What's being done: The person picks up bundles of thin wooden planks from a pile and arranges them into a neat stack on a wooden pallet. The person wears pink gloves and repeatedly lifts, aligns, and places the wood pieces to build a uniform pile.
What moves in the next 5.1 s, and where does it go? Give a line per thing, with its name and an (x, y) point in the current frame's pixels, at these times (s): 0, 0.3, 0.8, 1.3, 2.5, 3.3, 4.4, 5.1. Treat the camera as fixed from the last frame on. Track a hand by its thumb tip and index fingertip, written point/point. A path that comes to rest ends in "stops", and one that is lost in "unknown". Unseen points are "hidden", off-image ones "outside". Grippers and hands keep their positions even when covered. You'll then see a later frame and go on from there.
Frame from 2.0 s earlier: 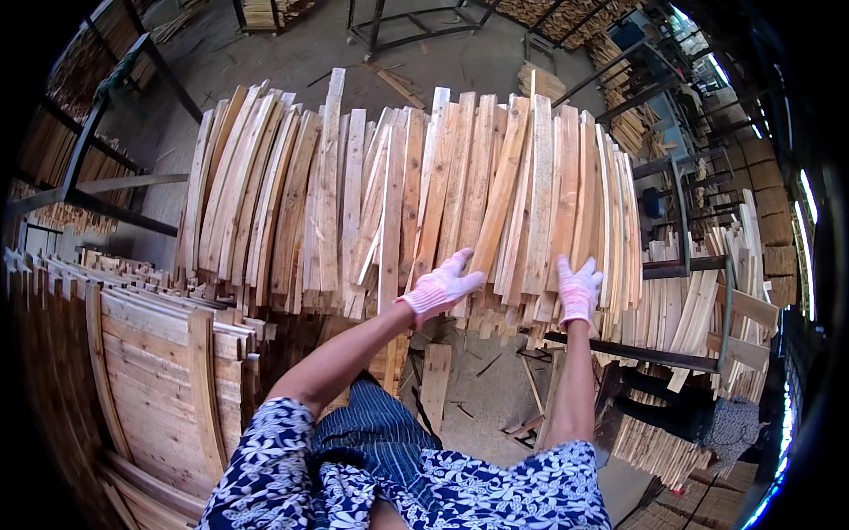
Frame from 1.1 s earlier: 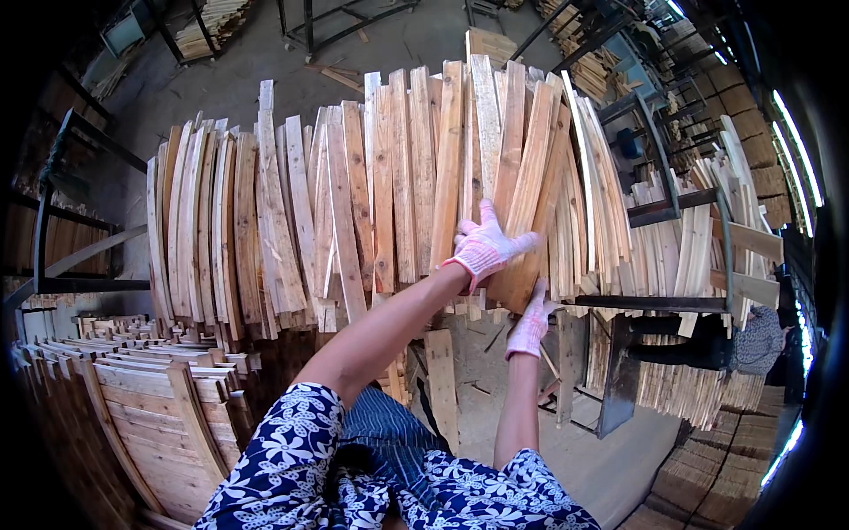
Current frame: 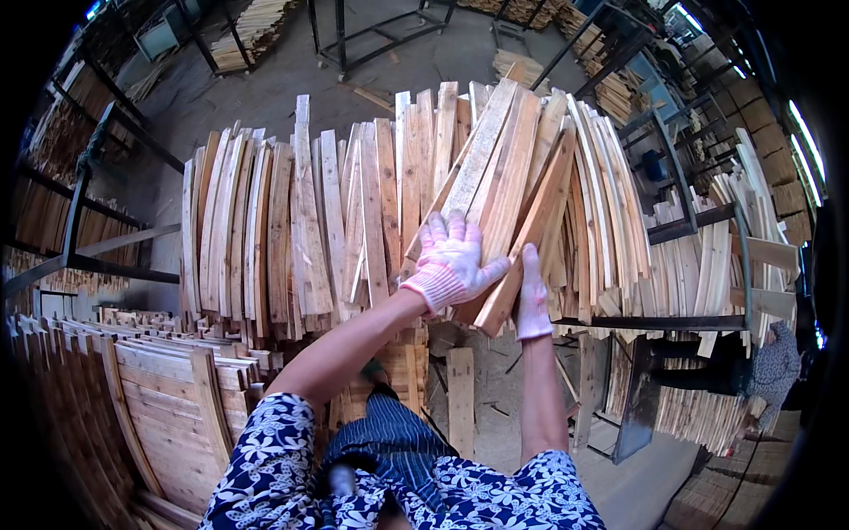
bundle of wooden planks: (501, 205) (505, 202) (491, 271) (430, 260) (194, 439) (170, 488) outside outside
left hand: (503, 263)/(466, 220) (495, 257)/(467, 221) (454, 343)/(425, 295) (394, 400)/(343, 330) (262, 492)/(260, 485) outside outside outside
right hand: (533, 244)/(510, 242) (525, 251)/(504, 249) (503, 340)/(479, 328) (461, 365)/(439, 332) (204, 461)/(192, 435) (137, 449)/(154, 445) outside/(172, 527) outside/(163, 516)

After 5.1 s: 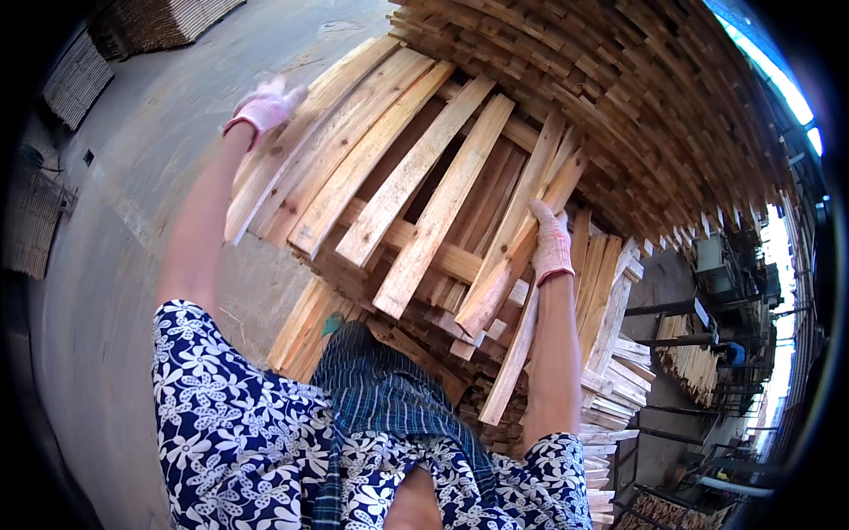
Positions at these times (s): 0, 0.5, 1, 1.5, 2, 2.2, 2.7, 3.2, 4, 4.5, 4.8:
bundle of wooden planks: (458, 205) (429, 199) (417, 183) stops
left hand: (305, 101)/(292, 86) (305, 115)/(301, 108) (350, 126)/(348, 102) (545, 324)/(547, 294) (576, 302)/(573, 271) (589, 308)/(590, 274) (491, 206)/(502, 170) (496, 198)/(501, 181) (494, 209)/(485, 175) (517, 216)/(504, 188) (509, 194)/(497, 169)
right hand: (528, 202)/(539, 200) (445, 178)/(484, 176) (558, 286)/(594, 264) (590, 344)/(609, 334) (586, 342)/(614, 327) (589, 343)/(616, 329) (604, 336)/(628, 314) (488, 212)/(520, 193) (587, 345)/(616, 325) (529, 237)/(557, 214) (520, 239)/(549, 216)

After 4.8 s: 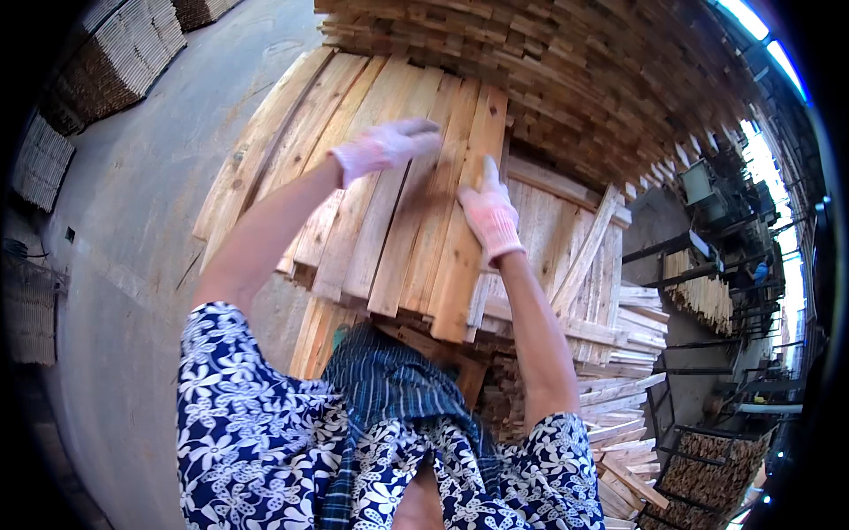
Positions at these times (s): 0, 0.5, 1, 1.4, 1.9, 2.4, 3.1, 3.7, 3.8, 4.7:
thin pale wooden slat: (245, 143) (246, 136) (615, 296) (613, 280) stops
orange-brown wooden plank: hidden hidden (655, 483) (654, 480) (652, 464) (664, 379) (597, 283) (569, 261) (567, 279) (567, 279)
small bunch of pale planks: hidden hidden (628, 500) (624, 500) (618, 503) (647, 463) (630, 319) (620, 293) (620, 289) (552, 210)
left hand: (433, 141)/(423, 122) (252, 116)/(255, 117) (613, 325)/(625, 314) (618, 461)/(625, 446) (616, 463)/(612, 442) (600, 409)/(591, 379) (541, 355)/(519, 320) (524, 359)/(527, 327) (537, 371)/(542, 338) (489, 329)/(493, 295)
right hand: (462, 190)/(493, 162) (494, 189)/(496, 171) (624, 430)/(631, 431) (590, 475)/(596, 499) (596, 496)/(592, 514) (618, 462)/(623, 475) (581, 348)/(607, 331) (571, 312)/(597, 298) (570, 305)/(595, 295) (517, 232)/(546, 201)

